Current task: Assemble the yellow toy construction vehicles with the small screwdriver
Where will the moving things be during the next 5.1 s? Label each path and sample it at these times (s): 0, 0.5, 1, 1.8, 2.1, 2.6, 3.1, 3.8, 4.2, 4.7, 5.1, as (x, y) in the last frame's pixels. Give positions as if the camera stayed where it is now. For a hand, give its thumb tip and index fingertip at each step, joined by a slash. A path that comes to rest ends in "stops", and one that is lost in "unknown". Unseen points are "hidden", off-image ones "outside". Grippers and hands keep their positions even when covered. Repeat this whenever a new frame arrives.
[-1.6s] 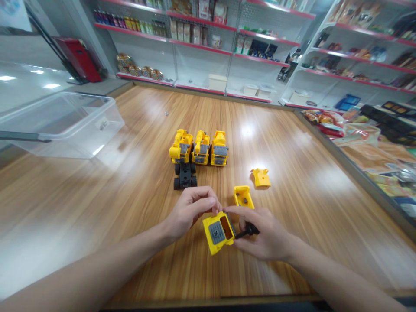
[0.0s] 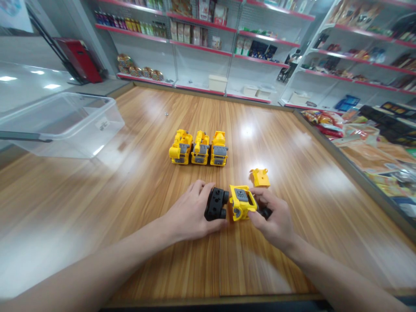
black wheeled toy chassis: (216, 204) (219, 206) (220, 213) (224, 222) (226, 225) (228, 219) (225, 209) (228, 211) (229, 207) stops
left hand: (223, 221)/(219, 189) (224, 226)/(221, 192) (224, 226)/(227, 192) (220, 240)/(239, 206) (223, 247)/(237, 200) (228, 251)/(230, 185) (229, 243)/(230, 182) (229, 245)/(232, 185) (228, 242)/(233, 182) (228, 244)/(234, 182) (227, 245)/(231, 178)
right hand: (248, 211)/(247, 196) (251, 201)/(245, 194) (249, 200)/(248, 198) (247, 202)/(244, 202) (247, 202)/(246, 206) (250, 200)/(247, 205) (247, 201)/(245, 206) (248, 196)/(247, 205) (248, 196)/(250, 204) (250, 193)/(249, 204) (246, 197)/(249, 207)

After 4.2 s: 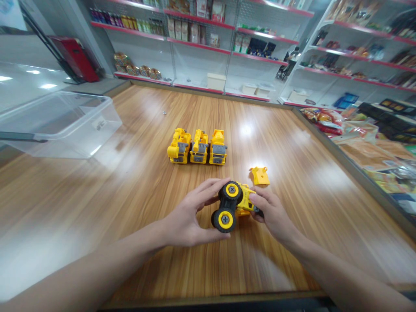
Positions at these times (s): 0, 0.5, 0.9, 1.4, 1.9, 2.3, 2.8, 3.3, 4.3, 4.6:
yellow toy truck cab: (247, 198) (248, 197) (245, 200) (245, 204) (240, 204) (239, 195) (243, 191) (242, 194) (241, 202) (238, 206)
black wheeled toy chassis: (228, 206) (228, 206) (226, 205) (223, 206) (215, 204) (216, 202) (211, 199) (223, 203) (222, 211) (219, 213)
left hand: (228, 241)/(232, 181) (228, 243)/(233, 181) (226, 244)/(230, 177) (223, 244)/(231, 178) (221, 197)/(229, 184) (213, 186)/(234, 193) (209, 186)/(225, 188) (230, 221)/(232, 182) (226, 227)/(228, 183) (224, 219)/(226, 181)
right hand: (248, 195)/(249, 203) (249, 192)/(248, 202) (245, 196)/(248, 206) (245, 202)/(248, 206) (240, 206)/(245, 203) (241, 211)/(251, 191) (251, 189)/(245, 178) unknown

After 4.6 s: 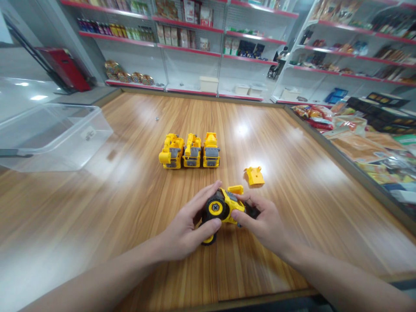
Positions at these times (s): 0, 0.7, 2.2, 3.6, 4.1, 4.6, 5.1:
yellow toy truck cab: (233, 208) (234, 212) (238, 216) (204, 201) (203, 211) (200, 209) (203, 212)
black wheeled toy chassis: (213, 218) (214, 222) (220, 230) (224, 211) (224, 203) (215, 196) (221, 207)
small black screwdriver: (250, 209) hidden hidden hidden hidden (247, 201) (249, 218)
left hand: (218, 222)/(219, 184) (221, 213)/(224, 193) (222, 212)/(233, 198) (221, 202)/(220, 197) (220, 201)/(217, 197) (214, 196)/(214, 192) (224, 212)/(221, 198)
right hand: (233, 212)/(233, 203) (234, 201)/(238, 211) (238, 199)/(231, 204) (242, 207)/(239, 211) (241, 209)/(234, 207) (239, 201)/(239, 204) (236, 215)/(233, 215)

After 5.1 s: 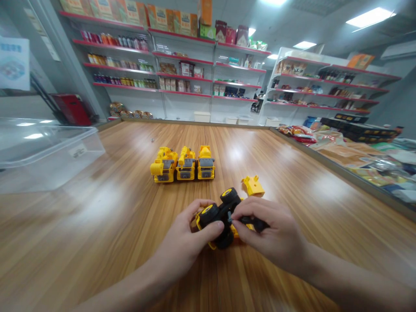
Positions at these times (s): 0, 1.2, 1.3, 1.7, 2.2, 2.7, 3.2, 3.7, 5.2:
yellow toy truck cab: (198, 224) (196, 235) (196, 235) (200, 239) (201, 241) stops
black wheeled toy chassis: (220, 217) (218, 220) (218, 221) (221, 229) (222, 232) stops
small black screwdriver: (254, 223) (250, 211) (251, 212) (245, 215) (243, 223) (241, 234) (243, 223) (243, 225) (241, 227)
left hand: (223, 221)/(219, 208) (220, 216)/(219, 218) (219, 217)/(219, 221) (223, 227)/(221, 230) stops
right hand: (237, 223)/(233, 222) (248, 220)/(244, 204) (246, 221)/(246, 203) (242, 223)/(236, 198) (247, 232)/(233, 206) (251, 248)/(230, 234) (244, 230)/(235, 215) (244, 233)/(236, 215) (246, 237)/(233, 218)

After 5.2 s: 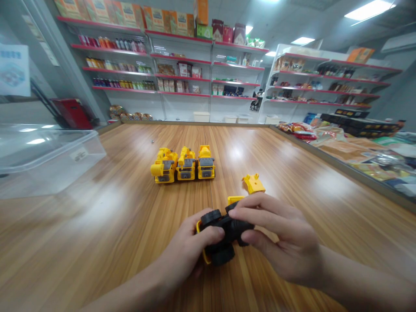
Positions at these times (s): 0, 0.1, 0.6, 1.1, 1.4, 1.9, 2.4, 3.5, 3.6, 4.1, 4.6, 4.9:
yellow toy truck cab: (201, 242) (201, 241) (201, 241) (202, 242) (202, 242) (201, 241) (202, 242) (203, 243) (202, 240) (198, 236) (224, 249) (226, 256)
black wheeled toy chassis: (222, 232) (222, 232) (223, 231) (223, 232) (224, 232) (223, 231) (224, 232) (225, 234) (227, 230) (215, 216) (246, 255) (248, 266)
small black screwdriver: (241, 225) (241, 224) (240, 223) (240, 229) (237, 232) (239, 230) (240, 228) (244, 223) (256, 203) hidden hidden hidden
left hand: (224, 228)/(224, 231) (224, 227)/(224, 230) (224, 225)/(223, 230) (225, 227)/(223, 232) (225, 227)/(224, 231) (226, 226)/(224, 231) (226, 227)/(224, 232) (229, 227)/(226, 233) (227, 224)/(224, 231) (207, 201)/(212, 209) (227, 257)/(246, 243) (226, 270)/(256, 255)
right hand: (247, 235)/(233, 216) (250, 232)/(234, 213) (252, 229)/(234, 216) (247, 235)/(232, 220) (249, 237)/(232, 229) (250, 235)/(231, 219) (243, 235)/(233, 225) (240, 233)/(243, 214) (251, 207)/(251, 195) (255, 186)/(248, 191) (251, 188)/(258, 182) (250, 190)/(257, 187)

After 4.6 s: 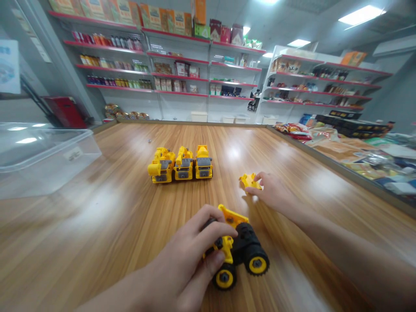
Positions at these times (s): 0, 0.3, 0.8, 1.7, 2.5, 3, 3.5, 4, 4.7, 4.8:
yellow toy truck cab: (221, 247) (223, 253) (223, 270) (208, 233) (214, 246) (216, 238) (212, 250) (207, 248) stops
black wheeled toy chassis: (242, 252) (244, 262) (250, 284) (227, 236) (240, 267) (242, 268) (241, 268) (236, 263) (233, 266) (233, 266)
yellow flat mounting plate: (250, 183) (247, 185) (247, 188) (257, 198) (246, 239) (246, 241) (242, 245) (238, 241) stops
yellow toy dump bed: (233, 217) (233, 217) (233, 217) (233, 217) (233, 217) (233, 217) (233, 217) (228, 203) (238, 215) (239, 215)
left hand: (224, 254)/(243, 240) (223, 267)/(252, 251) (229, 284)/(253, 270) (209, 246)/(230, 214) (212, 266)/(240, 236) (216, 265)/(241, 260) (216, 269)/(238, 258) (222, 262)/(232, 254) (224, 255)/(227, 257) (223, 255)/(227, 257)
right hand: (248, 187)/(255, 181) (247, 189)/(254, 187) (258, 194)/(240, 189) (256, 204)/(248, 192) (242, 265)/(231, 235) (236, 267)/(233, 241) (237, 208)/(231, 206) (237, 212)/(238, 212) (239, 217)/(243, 223) (240, 217)/(244, 223)

